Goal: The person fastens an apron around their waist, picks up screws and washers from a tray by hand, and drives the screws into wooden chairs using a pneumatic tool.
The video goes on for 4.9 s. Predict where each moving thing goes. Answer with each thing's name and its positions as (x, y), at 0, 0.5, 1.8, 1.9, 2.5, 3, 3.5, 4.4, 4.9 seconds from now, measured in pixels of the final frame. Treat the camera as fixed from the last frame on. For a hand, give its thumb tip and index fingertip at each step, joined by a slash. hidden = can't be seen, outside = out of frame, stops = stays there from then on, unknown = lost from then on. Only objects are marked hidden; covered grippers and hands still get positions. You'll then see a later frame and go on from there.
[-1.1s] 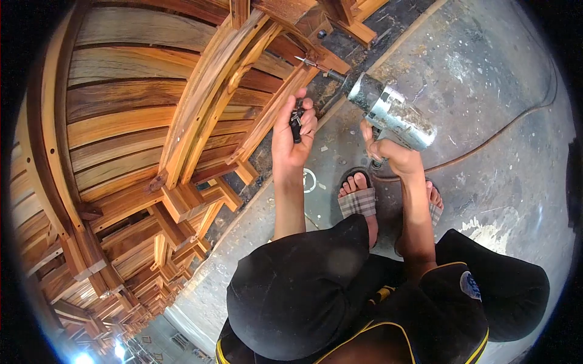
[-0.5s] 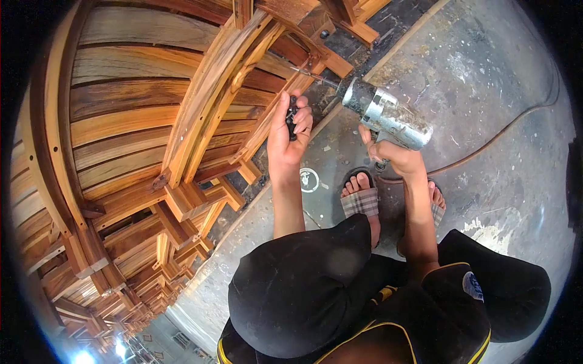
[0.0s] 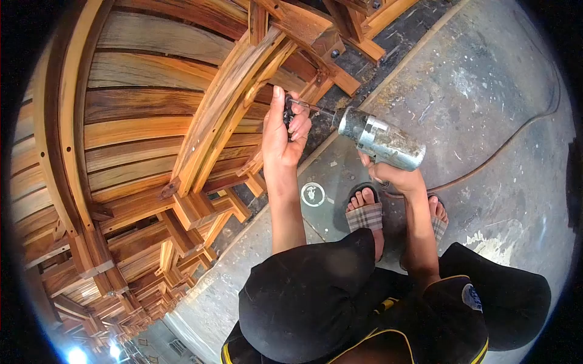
silver pneumatic screwdriver: (381, 140) (382, 138) (404, 130) (404, 128) (402, 120) (404, 119) (401, 117) (400, 114) (399, 111)
handful of black washers and screws: (288, 114) (294, 116) (334, 93) (334, 93) (327, 96) (332, 125) (331, 145) (344, 162) (337, 161)
single black washer: hidden hidden (334, 60) (335, 56) (331, 48) (338, 46) (334, 45) stops
single metal screw: (297, 102) (303, 97) hidden hidden (331, 44) (341, 48) (337, 47) (335, 45) (332, 42)
left hand: (272, 90)/(294, 95) (284, 84)/(302, 88) (327, 53)/(347, 54) (329, 51)/(350, 50) (328, 53)/(343, 44) (336, 93)/(349, 86) (336, 121)/(345, 110) (353, 147)/(366, 138) (339, 143)/(355, 142)
right hand: (374, 169)/(366, 152) (370, 165)/(366, 143) (386, 154)/(385, 136) (385, 152)/(386, 134) (384, 145)/(384, 131) (387, 145)/(387, 127) (385, 138)/(386, 120) stops

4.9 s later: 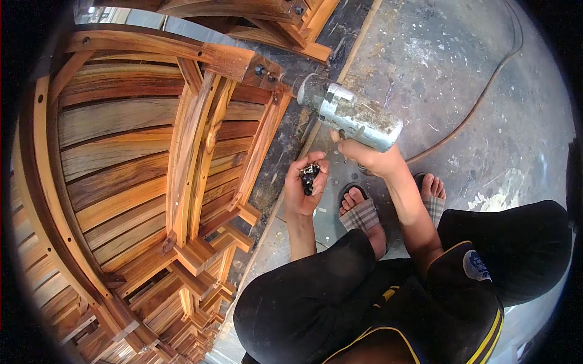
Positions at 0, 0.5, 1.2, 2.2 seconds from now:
silver pneumatic screwdriver: (351, 113) (352, 112) (378, 101) (363, 116)
handful of black washers and screws: (309, 177) (307, 180) hidden (310, 162)
left hand: (305, 160)/(320, 154) (299, 161)/(311, 164) (327, 129)/(322, 129) (314, 143)/(318, 150)
right hand: (342, 147)/(336, 129) (343, 143)/(336, 129) (364, 140)/(356, 119) (357, 151)/(349, 133)

